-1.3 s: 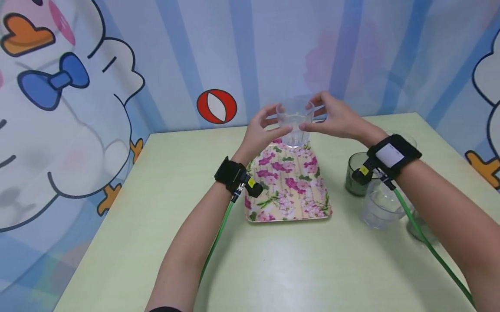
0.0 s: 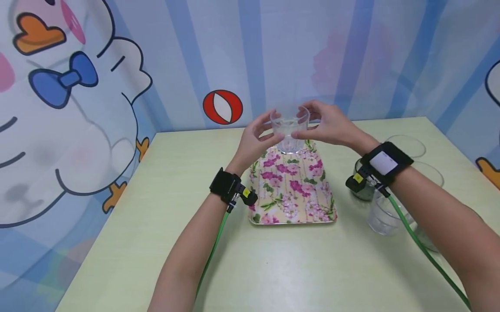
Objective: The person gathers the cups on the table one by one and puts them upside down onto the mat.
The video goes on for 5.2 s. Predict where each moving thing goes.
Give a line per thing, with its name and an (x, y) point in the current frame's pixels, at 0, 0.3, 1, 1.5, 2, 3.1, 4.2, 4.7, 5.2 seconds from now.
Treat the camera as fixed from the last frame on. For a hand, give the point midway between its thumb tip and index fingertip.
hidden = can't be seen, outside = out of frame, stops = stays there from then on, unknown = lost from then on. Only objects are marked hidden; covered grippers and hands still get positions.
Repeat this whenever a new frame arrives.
clear plastic cup: (289, 130) (287, 127) (282, 128) (279, 123) (276, 120) (275, 121) (270, 128) stops
left hand: (276, 126) (277, 131) (278, 135) (271, 130) (265, 125) (257, 120) (257, 128) stops
right hand: (292, 124) (290, 123) (287, 124) (287, 121) (288, 123) (284, 136) (263, 130) stops

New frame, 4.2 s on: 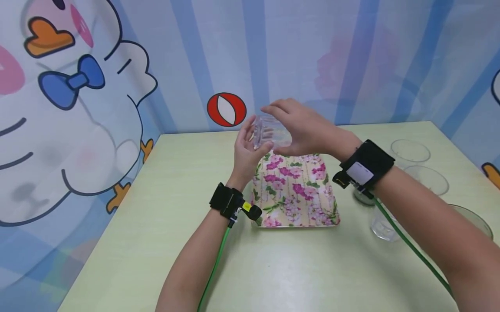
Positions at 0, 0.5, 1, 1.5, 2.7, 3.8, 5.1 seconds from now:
right hand: (266, 133) (267, 134) (268, 132) (271, 130) (278, 138) (275, 139) (270, 139)

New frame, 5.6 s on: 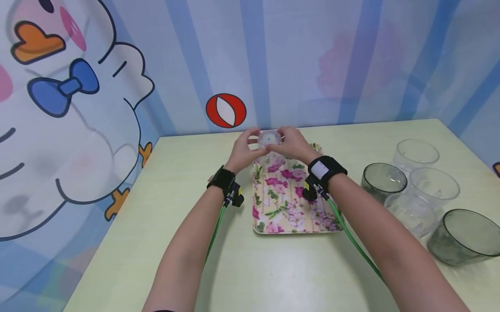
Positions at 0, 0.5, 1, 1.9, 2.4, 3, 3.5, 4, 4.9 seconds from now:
left hand: (263, 140) (264, 141) (265, 147) (265, 145) (265, 128) (307, 147) (347, 181) (376, 209) (434, 250)
right hand: (268, 144) (268, 145) (271, 147) (271, 147) (280, 128) (317, 144) (373, 177) (420, 189) (468, 199)

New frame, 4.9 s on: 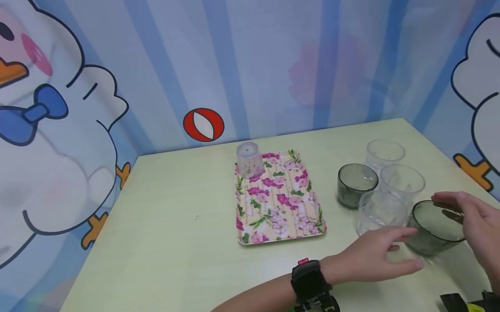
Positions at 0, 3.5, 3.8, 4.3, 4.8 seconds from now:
smoky green cup: (434, 228) (438, 225) (429, 221) (392, 208) (350, 191)
left hand: (404, 239) (420, 216) (411, 212) (377, 199) (342, 184)
right hand: (429, 188) (434, 198) (424, 192) (390, 180) (353, 167)

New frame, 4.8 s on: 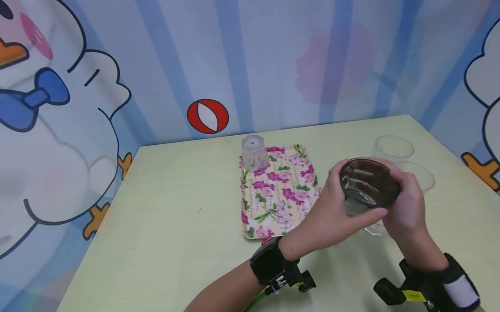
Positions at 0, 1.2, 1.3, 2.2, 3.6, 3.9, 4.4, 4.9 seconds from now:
smoky green cup: (368, 187) (308, 151) (304, 148) (296, 147) (288, 136) (289, 137) (291, 134) (283, 131)
left hand: (355, 180) (299, 147) (296, 146) (288, 144) (286, 142) (284, 143) (279, 139) (271, 134)
right hand: (366, 163) (305, 128) (301, 126) (295, 127) (287, 122) (284, 127) (293, 122) (297, 119)

